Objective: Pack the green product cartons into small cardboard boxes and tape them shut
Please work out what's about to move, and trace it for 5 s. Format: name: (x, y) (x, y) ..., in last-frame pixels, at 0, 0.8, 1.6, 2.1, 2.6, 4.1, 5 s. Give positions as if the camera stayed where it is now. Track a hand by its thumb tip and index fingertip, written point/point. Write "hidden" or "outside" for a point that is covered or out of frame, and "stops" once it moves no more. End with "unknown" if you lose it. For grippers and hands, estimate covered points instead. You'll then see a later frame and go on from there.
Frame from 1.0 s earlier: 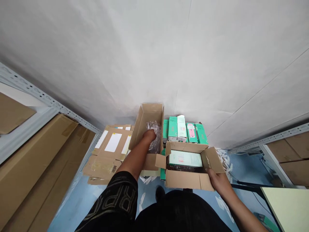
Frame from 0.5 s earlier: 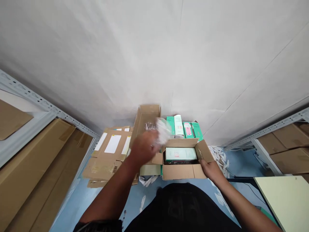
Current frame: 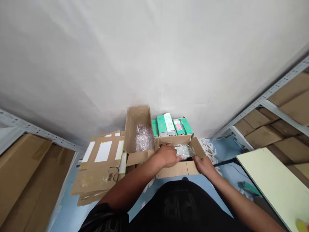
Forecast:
small cardboard box: (178, 156) (239, 164) (290, 172) (291, 173) (292, 174) (294, 174) (292, 164)
piece of clear bubble wrap: (183, 151) (233, 159) (285, 172) (286, 173) (286, 173) hidden hidden
blue and orange tape dispenser: (302, 225) (302, 225) (302, 225) (302, 225) (302, 225) (298, 219) (286, 171)
left hand: (180, 156)/(175, 154) (219, 151)/(213, 141) (275, 158)/(276, 154) (277, 167)/(281, 165) (285, 164)/(282, 164) (280, 164)/(284, 169) (296, 160)/(291, 163)
right hand: (194, 156)/(192, 158) (263, 176)/(254, 176) (304, 193)/(293, 193) (292, 191)/(304, 189) (288, 195)/(297, 188) outside (303, 176)/(308, 170)

